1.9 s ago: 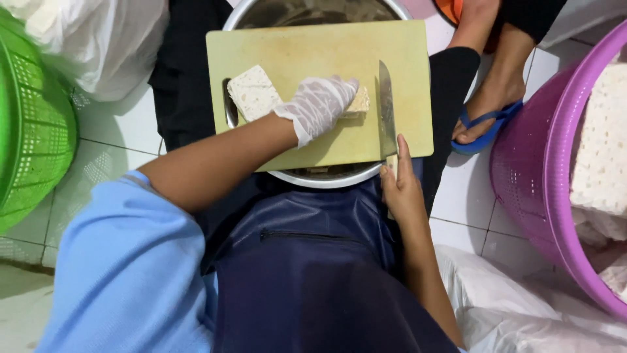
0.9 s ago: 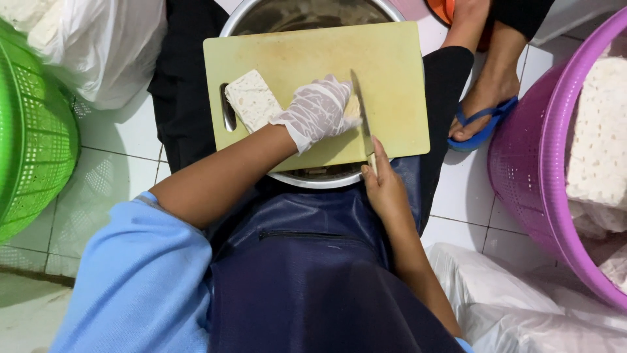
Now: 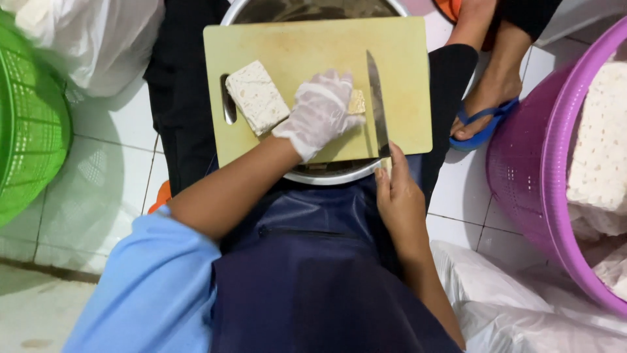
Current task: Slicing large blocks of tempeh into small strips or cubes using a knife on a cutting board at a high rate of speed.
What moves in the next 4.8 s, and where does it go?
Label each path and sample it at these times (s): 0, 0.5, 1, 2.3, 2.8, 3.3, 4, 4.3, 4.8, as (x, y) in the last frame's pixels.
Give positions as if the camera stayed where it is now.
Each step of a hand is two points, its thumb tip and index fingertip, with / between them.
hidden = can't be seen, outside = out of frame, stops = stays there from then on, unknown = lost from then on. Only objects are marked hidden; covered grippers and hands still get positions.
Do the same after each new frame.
kitchen knife: (381, 127) (365, 129) (368, 132) (355, 128) (349, 135) (335, 133) (336, 136) (332, 125) (334, 122)
left hand: (362, 125)/(345, 77) (343, 124)/(330, 102) (342, 124)/(331, 105) (326, 124)/(322, 106) (326, 131)/(317, 90) (329, 124)/(311, 109) (320, 137)/(308, 87) (314, 126)/(305, 99) (310, 129)/(307, 100)
right hand: (380, 172)/(390, 143) (369, 175)/(376, 139) (367, 173)/(374, 136) (355, 171)/(362, 131) (351, 173)/(356, 134) (341, 170)/(345, 134) stops

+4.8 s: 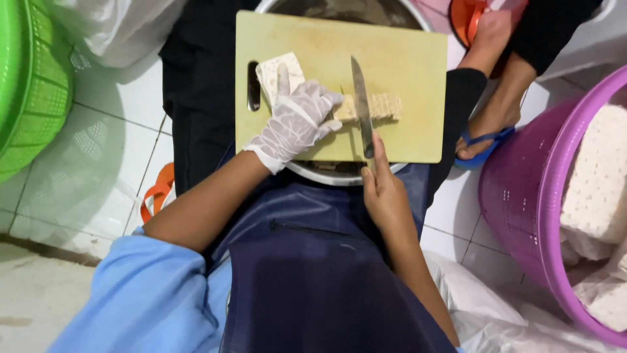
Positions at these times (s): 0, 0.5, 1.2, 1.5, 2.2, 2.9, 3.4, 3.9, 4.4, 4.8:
kitchen knife: (365, 126) (351, 135) (355, 138) (348, 134) (345, 160) (415, 102) (405, 112) (413, 117) (370, 92) (352, 95)
yellow-green cutting board: (339, 89) (339, 89) (339, 89) (339, 89) (339, 89) (343, 77) (348, 55) (349, 57) (346, 51) (346, 51)
stack of beige tempeh slices: (365, 107) (365, 107) (364, 115) (364, 113) (365, 114) (367, 97) (378, 111) (336, 155) hidden hidden
white tempeh block: (281, 83) (281, 83) (281, 83) (281, 83) (281, 83) (281, 83) (281, 83) (297, 45) (328, 72) (327, 75)
left hand: (336, 129)/(337, 101) (335, 127)/(334, 109) (338, 125)/(330, 108) (334, 124)/(331, 109) (333, 124)/(332, 105) (320, 155)/(345, 96) (372, 133)/(380, 82) (317, 90)/(310, 8) (330, 79)/(318, 41) (331, 84)/(319, 47)
right hand: (362, 175)/(372, 135) (354, 172)/(360, 134) (354, 174)/(362, 135) (352, 178)/(358, 138) (349, 186)/(354, 149) (411, 129)/(424, 105) (413, 136)/(412, 111) (414, 147)/(418, 122) (370, 137)/(377, 99) (357, 143)/(362, 105)

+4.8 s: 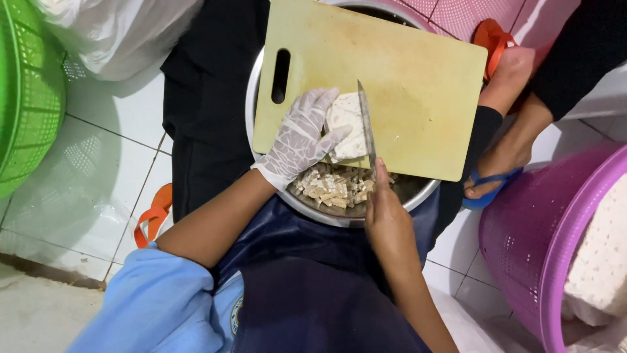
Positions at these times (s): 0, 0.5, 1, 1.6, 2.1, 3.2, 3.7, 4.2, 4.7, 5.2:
kitchen knife: (370, 147) (371, 163) (367, 150) (365, 154) (361, 147) (352, 160) (352, 152) (363, 153) (404, 166) (443, 176)
white tempeh block: (346, 126) (344, 136) (343, 130) (341, 132) (340, 129) (333, 127) (332, 129) (329, 126) (338, 133) (332, 58)
left hand: (348, 131)/(339, 90) (346, 132)/(336, 91) (346, 133)/(338, 95) (343, 135)/(338, 93) (342, 133)/(339, 95) (336, 135)/(332, 96) (338, 135)/(331, 97) (333, 133)/(325, 94) (337, 138)/(345, 125) (371, 101)/(392, 60)
right hand: (370, 198)/(380, 159) (369, 185)/(381, 148) (365, 196)/(374, 157) (364, 197)/(374, 158) (355, 195)/(363, 156) (351, 191)/(359, 154) (352, 197)/(360, 157) (362, 190)/(378, 154) (395, 202)/(420, 168) (428, 209)/(459, 180)

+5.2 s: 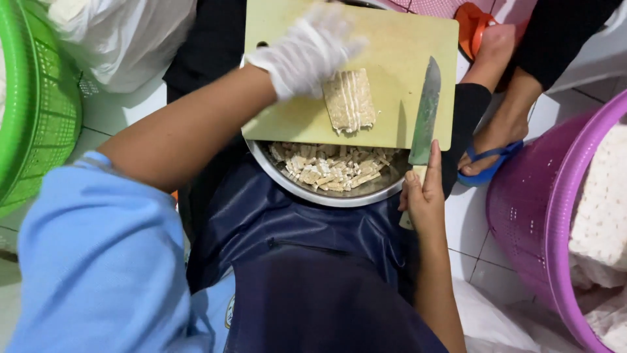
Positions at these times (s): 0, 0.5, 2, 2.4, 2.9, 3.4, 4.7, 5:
kitchen knife: (422, 139) (438, 151) (404, 140) (399, 150) (400, 143) (386, 142) (385, 140) (371, 132)
white tempeh block: (309, 44) (302, 63) stops
stack of beige tempeh slices: (349, 100) (359, 113) (369, 111) (369, 113) (371, 112) (366, 114) stops
left hand: (347, 78)/(363, 39) (345, 116)/(356, 98) (383, 132)/(366, 110) (366, 144)/(370, 86) (370, 132)/(363, 103) (370, 132)/(360, 101) (359, 127)/(352, 105) (361, 127)/(355, 97)
right hand: (410, 172)/(439, 143) (422, 182)/(452, 156) (390, 181)/(407, 149) (389, 181)/(399, 157) (396, 187)/(406, 153) (383, 182)/(393, 148) (380, 177)/(390, 139) (369, 173)/(376, 138)

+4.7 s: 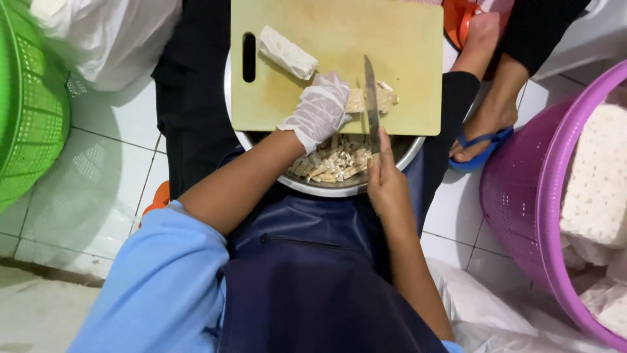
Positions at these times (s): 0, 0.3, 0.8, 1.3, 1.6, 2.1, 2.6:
kitchen knife: (373, 123) (359, 115) (363, 112) (360, 122) (354, 112) (354, 109) (351, 116)
left hand: (350, 114)/(341, 92) (351, 114)/(343, 83) (341, 96)/(335, 84) (335, 97)/(329, 82) (333, 98)/(324, 89) stops
right hand: (370, 160)/(379, 121) (360, 157)/(365, 121) (362, 156)/(369, 118) (359, 156)/(366, 119) (355, 159)/(360, 122) stops

